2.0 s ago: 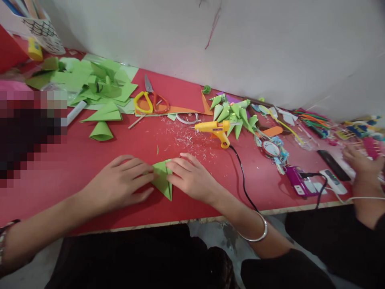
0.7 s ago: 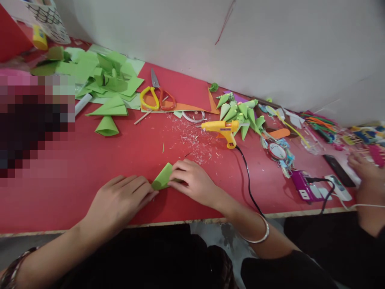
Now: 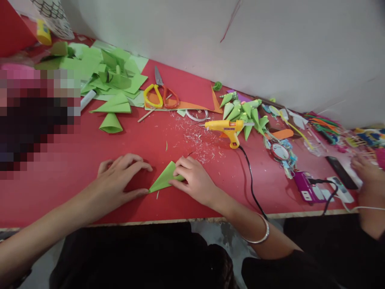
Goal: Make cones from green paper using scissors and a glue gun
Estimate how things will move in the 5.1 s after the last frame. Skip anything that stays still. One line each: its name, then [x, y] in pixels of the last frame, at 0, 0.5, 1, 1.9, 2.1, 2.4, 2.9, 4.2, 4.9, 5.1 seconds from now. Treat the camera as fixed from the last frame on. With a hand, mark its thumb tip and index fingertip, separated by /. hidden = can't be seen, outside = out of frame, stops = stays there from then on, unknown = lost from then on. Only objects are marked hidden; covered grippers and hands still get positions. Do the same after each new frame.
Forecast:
folded green paper piece: [167, 177] [168, 172] [170, 175] [177, 166] [177, 166] [173, 167] stops
left hand: [148, 186]/[151, 171] [148, 208]/[168, 183] [159, 197]/[165, 187] [170, 171]/[171, 157] [170, 171]/[169, 161] [161, 180]/[165, 179] [168, 175]/[161, 176] [165, 177]/[153, 179] [158, 175]/[169, 175] [158, 177]/[175, 182]
right hand: [169, 183]/[176, 180] [176, 176]/[175, 176] [176, 188]/[174, 191] [187, 165]/[181, 166] [185, 169]/[178, 157] [184, 178]/[181, 177] [185, 178]/[186, 178] [183, 174]/[185, 177] [178, 176]/[187, 178] [177, 177]/[186, 177]

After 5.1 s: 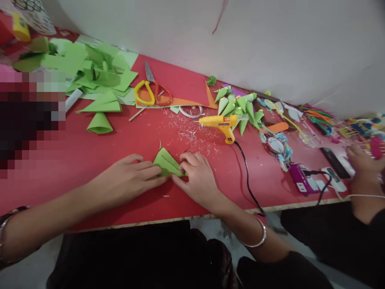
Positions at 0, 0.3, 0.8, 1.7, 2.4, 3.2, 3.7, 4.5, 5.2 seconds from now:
folded green paper piece: [167, 164] [166, 164] [165, 166] [166, 177] [163, 178] [163, 177] [161, 179] [161, 183] [160, 184]
left hand: [150, 178]/[169, 182] [149, 181]/[169, 181] [137, 186]/[158, 186] [148, 196]/[165, 186] [138, 210]/[159, 201] [133, 225]/[159, 200] [130, 227]/[157, 204] [129, 233]/[158, 200] [131, 228]/[157, 203]
right hand: [171, 176]/[180, 176] [174, 176]/[181, 176] [188, 174]/[187, 173] [178, 175]/[170, 176] [165, 191]/[167, 186] [164, 189]/[167, 183] [165, 193]/[164, 191] [157, 194]/[160, 188] [159, 196]/[158, 193]

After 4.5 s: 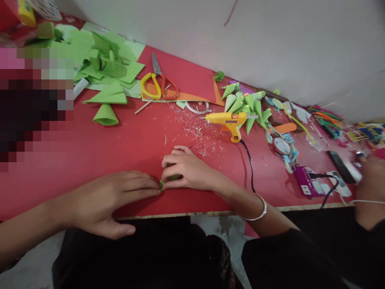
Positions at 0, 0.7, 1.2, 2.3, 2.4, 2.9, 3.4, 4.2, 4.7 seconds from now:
folded green paper piece: [166, 178] [165, 179] [167, 180] [168, 179] [168, 179] [169, 177] [168, 176] [171, 169] [171, 168]
left hand: [133, 225]/[162, 194] [135, 220]/[162, 198] [136, 219]/[161, 202] [136, 224]/[163, 200] [135, 224]/[163, 201] [137, 220]/[162, 198] [138, 215]/[163, 195] [140, 220]/[169, 193] [138, 224]/[168, 191]
right hand: [162, 188]/[164, 183] [164, 191]/[163, 188] [161, 191]/[164, 185] [160, 191]/[165, 184] [160, 192]/[165, 184] [161, 190]/[165, 182] [160, 188]/[168, 180] [175, 174]/[182, 169] [175, 172]/[182, 169]

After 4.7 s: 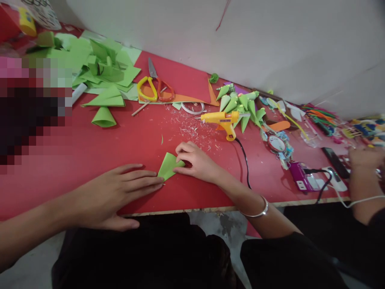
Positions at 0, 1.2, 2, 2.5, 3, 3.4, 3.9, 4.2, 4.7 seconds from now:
folded green paper piece: [168, 166] [167, 167] [164, 169] [167, 166] [168, 167] [170, 166] [177, 150] [175, 155] [179, 154]
left hand: [137, 221]/[165, 188] [127, 218]/[160, 194] [129, 218]/[160, 195] [157, 206]/[167, 183] [145, 211]/[155, 189] [141, 212]/[153, 189] [164, 172]/[175, 163] [166, 166]/[171, 163] [172, 165]/[184, 156]
right hand: [172, 171]/[179, 168] [180, 162]/[180, 159] [177, 171]/[163, 162] [165, 176]/[165, 171] [175, 170]/[175, 168] [190, 163]/[179, 165] [182, 153]/[179, 156] [187, 155]/[180, 156] [235, 144]/[241, 134]

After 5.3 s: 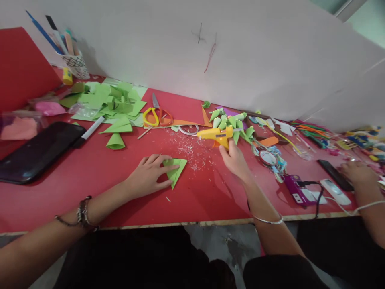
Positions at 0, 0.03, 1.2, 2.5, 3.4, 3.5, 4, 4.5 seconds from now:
yellow hot glue gun: [218, 135] [217, 139] [196, 169] [202, 159] [207, 151] stops
right hand: [219, 148]/[221, 141] [217, 150]/[220, 143] [203, 175]/[204, 169] [212, 165]/[212, 161] [215, 159]/[217, 155] [215, 159]/[217, 154] [216, 157]/[218, 152] [212, 159]/[217, 153]

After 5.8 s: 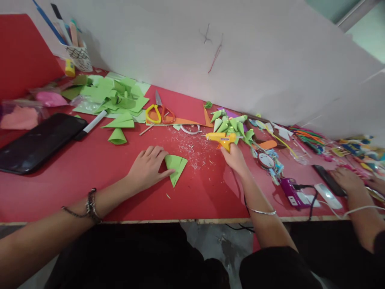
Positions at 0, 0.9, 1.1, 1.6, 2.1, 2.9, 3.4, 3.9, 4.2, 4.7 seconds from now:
folded green paper piece: [176, 168] [167, 142] [166, 141] [174, 148] [174, 153] [175, 153] [174, 150] [170, 153] [171, 157] [181, 145]
left hand: [173, 170]/[167, 156] [163, 137]/[156, 142] [161, 137]/[157, 141] [171, 146]/[169, 148] [175, 150]/[171, 153] [175, 150]/[173, 153] [174, 148]/[172, 150] [175, 149]/[172, 151] [176, 152]/[173, 154] [176, 152]/[174, 154]
right hand: [222, 147]/[223, 145] [219, 147]/[219, 142] [226, 154]/[229, 149] [184, 149]/[179, 153] [181, 148]/[171, 154] [179, 151]/[174, 164] [177, 153]/[180, 166] [174, 159]/[179, 171] [174, 159]/[177, 168] [179, 151]/[180, 158]

